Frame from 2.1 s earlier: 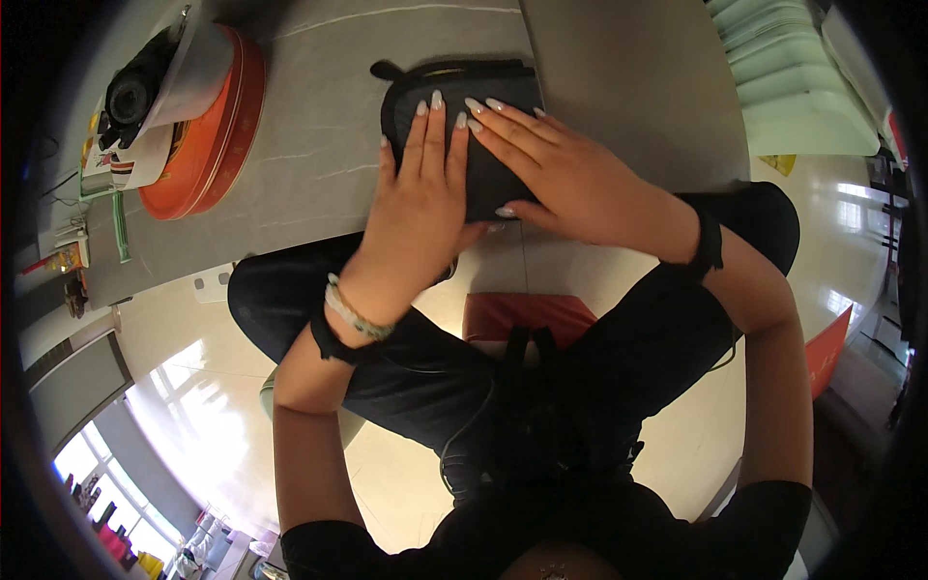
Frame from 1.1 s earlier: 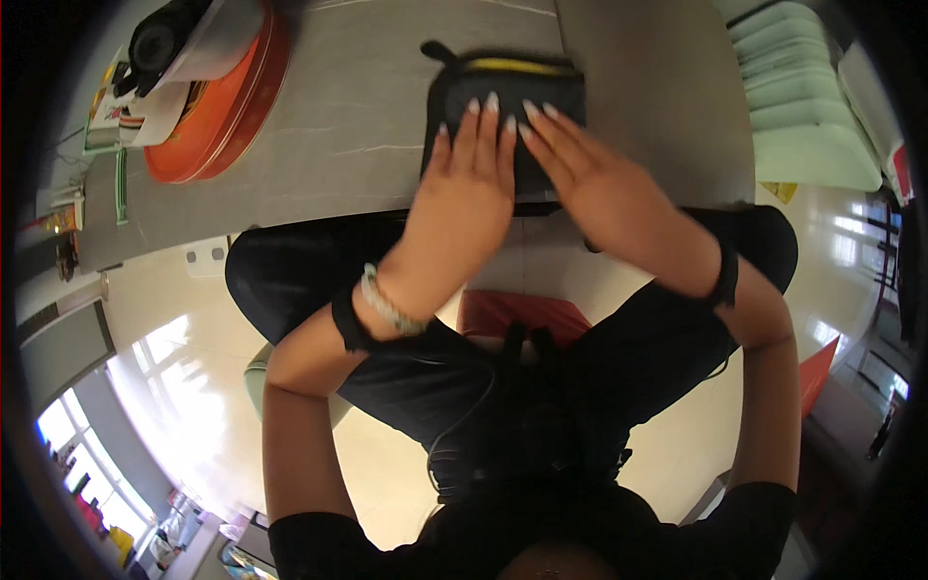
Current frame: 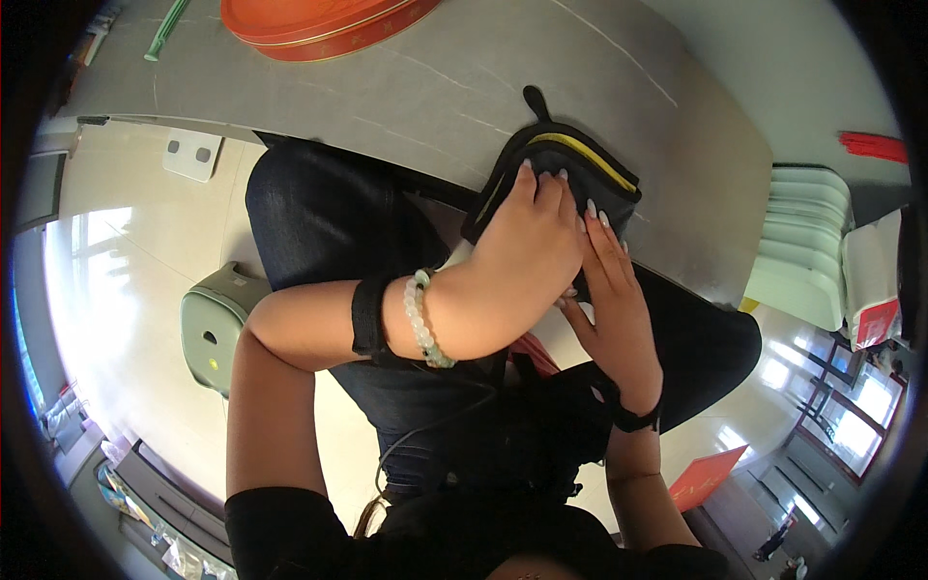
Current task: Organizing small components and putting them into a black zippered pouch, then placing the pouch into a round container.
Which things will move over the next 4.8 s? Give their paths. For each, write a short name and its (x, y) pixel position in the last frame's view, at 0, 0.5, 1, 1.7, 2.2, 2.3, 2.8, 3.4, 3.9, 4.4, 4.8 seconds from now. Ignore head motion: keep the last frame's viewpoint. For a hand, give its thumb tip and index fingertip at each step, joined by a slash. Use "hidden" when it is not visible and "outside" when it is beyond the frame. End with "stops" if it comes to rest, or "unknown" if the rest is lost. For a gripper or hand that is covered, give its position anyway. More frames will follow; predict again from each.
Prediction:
dark gray and yellow folded cloth: (554, 200) (475, 150) (530, 177) (455, 143) (457, 148) (517, 167) (568, 162) (470, 58) (502, 22) outside outside
left hand: (551, 257)/(566, 199) (473, 160)/(478, 111) (523, 194)/(532, 140) (437, 180)/(441, 102) (452, 171)/(453, 108) (513, 191)/(522, 132) (559, 220)/(570, 137) (492, 110)/(467, 30) (504, 55)/outside (527, 21)/outside (562, 28)/outside
right hand: (578, 284)/(589, 225) (479, 180)/(493, 125) (543, 215)/(557, 163) (468, 172)/(475, 120) (468, 182)/(477, 129) (530, 200)/(540, 153) (555, 212)/(591, 148) (474, 100)/(481, 30) (490, 65)/outside (509, 9)/outside (546, 12)/outside

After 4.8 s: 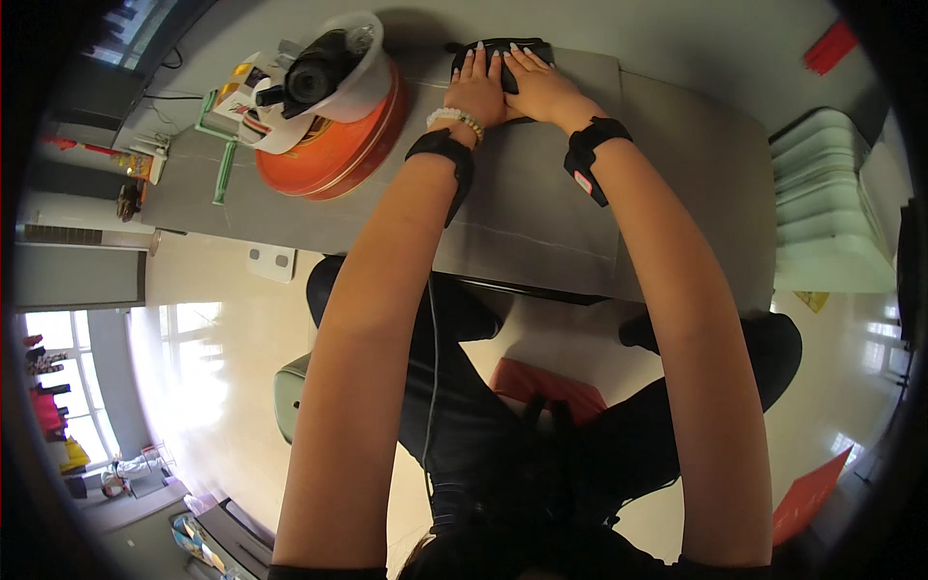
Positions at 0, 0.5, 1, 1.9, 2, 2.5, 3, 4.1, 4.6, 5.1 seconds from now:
dark gray and yellow folded cloth: (503, 75) (585, 84) (604, 115) (643, 190) (644, 171) (648, 116) (670, 119) (727, 224) (688, 267) (737, 262)
left hand: (520, 106)/(497, 50) (599, 122)/(587, 64) (627, 160)/(610, 89) (630, 257)/(630, 203) (633, 234)/(632, 184) (635, 170)/(638, 122) (669, 153)/(674, 128) (720, 267)/(733, 235) (654, 314)/(679, 288) (710, 304)/(737, 275)
right hand: (501, 98)/(509, 56) (587, 112)/(596, 68) (616, 140)/(619, 104) (636, 217)/(653, 173) (636, 194)/(650, 146) (639, 124)/(650, 89) (683, 137)/(689, 110) (743, 268)/(738, 231) (703, 316)/(692, 285) (746, 290)/(743, 280)

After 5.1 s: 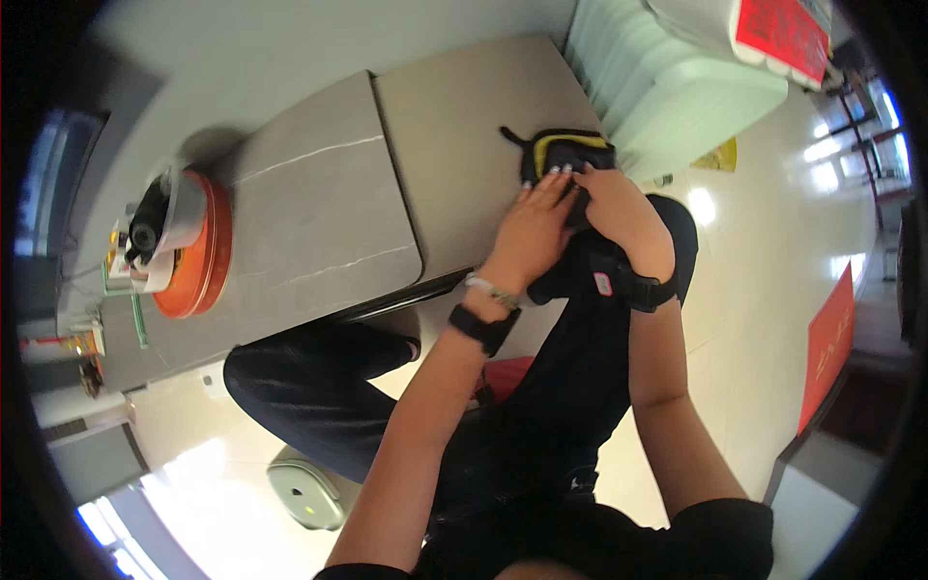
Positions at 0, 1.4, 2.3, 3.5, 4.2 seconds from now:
dark gray and yellow folded cloth: (567, 174) (474, 208) (450, 184) stops
left hand: (564, 228)/(574, 186) (504, 281)/(481, 223) (472, 261)/(452, 203) (496, 257)/(455, 211) (485, 250)/(459, 200)
right hand: (592, 194)/(585, 187) (514, 231)/(485, 215) (466, 209)/(465, 204) (478, 213)/(472, 213) (473, 221)/(468, 211)

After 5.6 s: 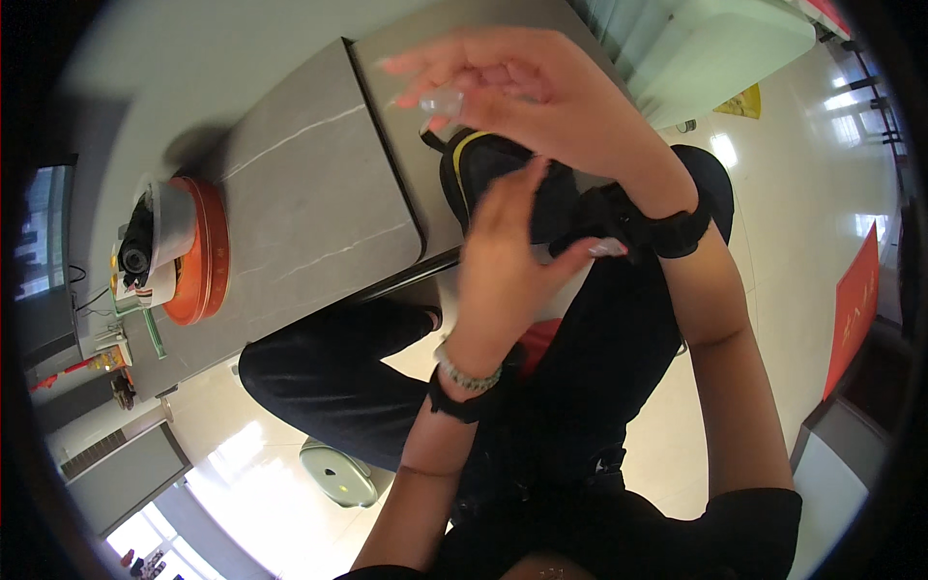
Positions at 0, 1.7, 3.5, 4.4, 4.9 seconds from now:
left hand: (568, 232)/(537, 172) (533, 319)/(524, 270) (287, 84)/(312, 84) (398, 93)/(402, 90) (438, 147)/(429, 141)
right hand: (449, 106)/(410, 76) (421, 190)/(417, 177) (398, 334)/(412, 321) (426, 319)/(422, 295) (452, 326)/(417, 290)

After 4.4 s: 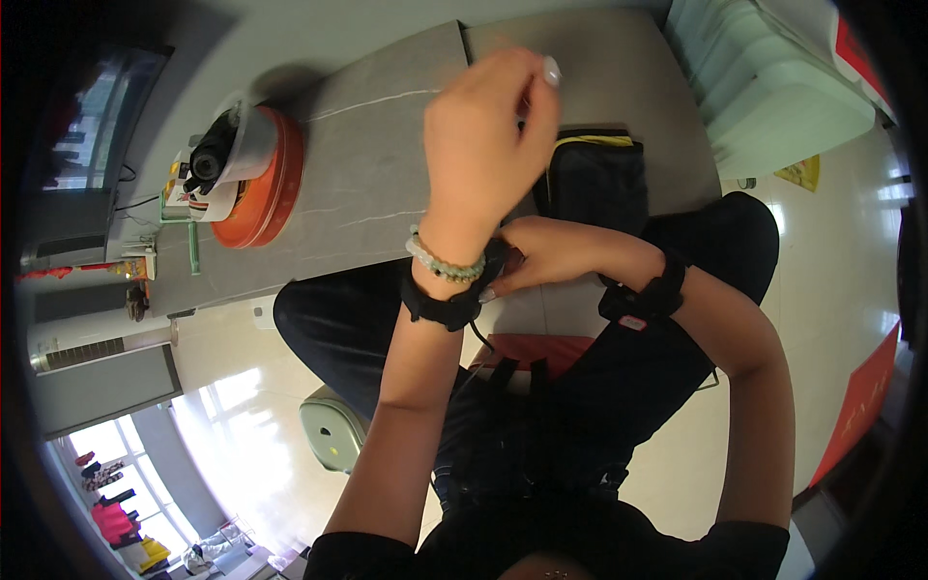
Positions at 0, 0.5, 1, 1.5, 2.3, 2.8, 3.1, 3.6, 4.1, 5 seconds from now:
dark gray and yellow folded cloth: (592, 183) (592, 183) (592, 183) (592, 183) (586, 153) (534, 71) (525, 64) (548, 88) (548, 91) (548, 96)
left hand: (542, 80)/(544, 79) (558, 138)/(553, 130) (505, 82)/(515, 90) (521, 103)/(525, 110) (613, 203)/(604, 138) (540, 98)/(530, 53) (530, 93)/(515, 46) (465, 131)/(466, 112) (273, 296)/(267, 277) (534, 152)/(535, 105)
right hand: (494, 294)/(493, 272) (518, 305)/(492, 266) (543, 277)/(516, 239) (537, 285)/(527, 263) (609, 161)/(607, 141) (547, 89)/(525, 42) (522, 81)/(513, 31) (556, 77)/(539, 42) unknown

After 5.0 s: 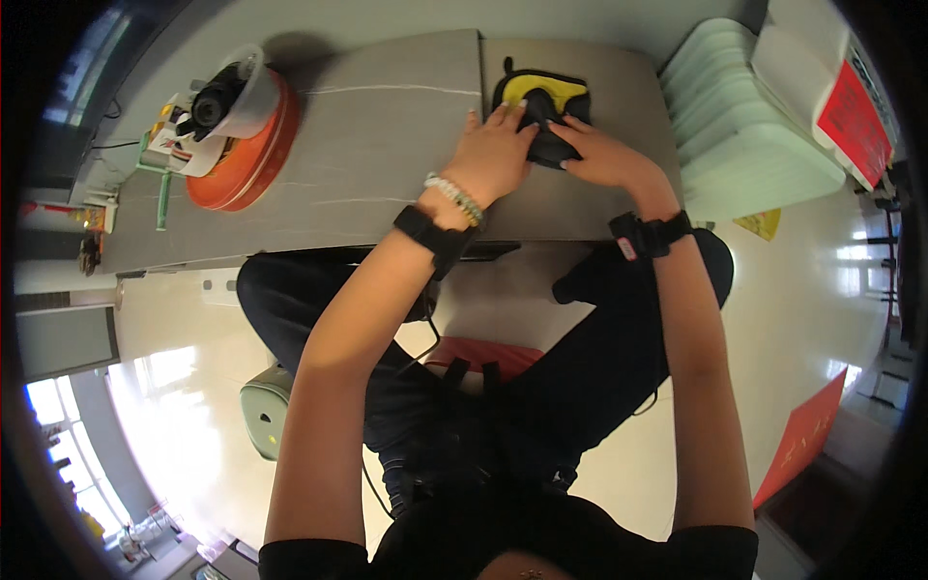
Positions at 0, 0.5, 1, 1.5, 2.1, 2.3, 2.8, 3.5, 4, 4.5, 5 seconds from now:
dark gray and yellow folded cloth: (542, 117) (538, 109) (549, 100) (569, 187) (615, 183) (562, 189) (635, 178) (641, 192) (563, 217) (627, 226) (433, 155)
left hand: (522, 165)/(530, 124) (526, 144)/(507, 94) (551, 155)/(534, 105) (557, 254)/(554, 192) (609, 243)/(604, 187) (580, 263)/(562, 202) (627, 232)/(619, 171) (625, 244)/(630, 193) (545, 265)/(555, 227) (597, 252)/(609, 224) (410, 237)/(433, 177)
right hand: (568, 165)/(549, 123) (545, 144)/(541, 104) (562, 130)/(554, 94) (576, 211)/(572, 206) (647, 196)/(633, 186) (602, 191)/(587, 181) (646, 177)/(644, 175) (663, 196)/(661, 191) (598, 250)/(594, 243) (653, 229)/(643, 221) (501, 223)/(482, 176)

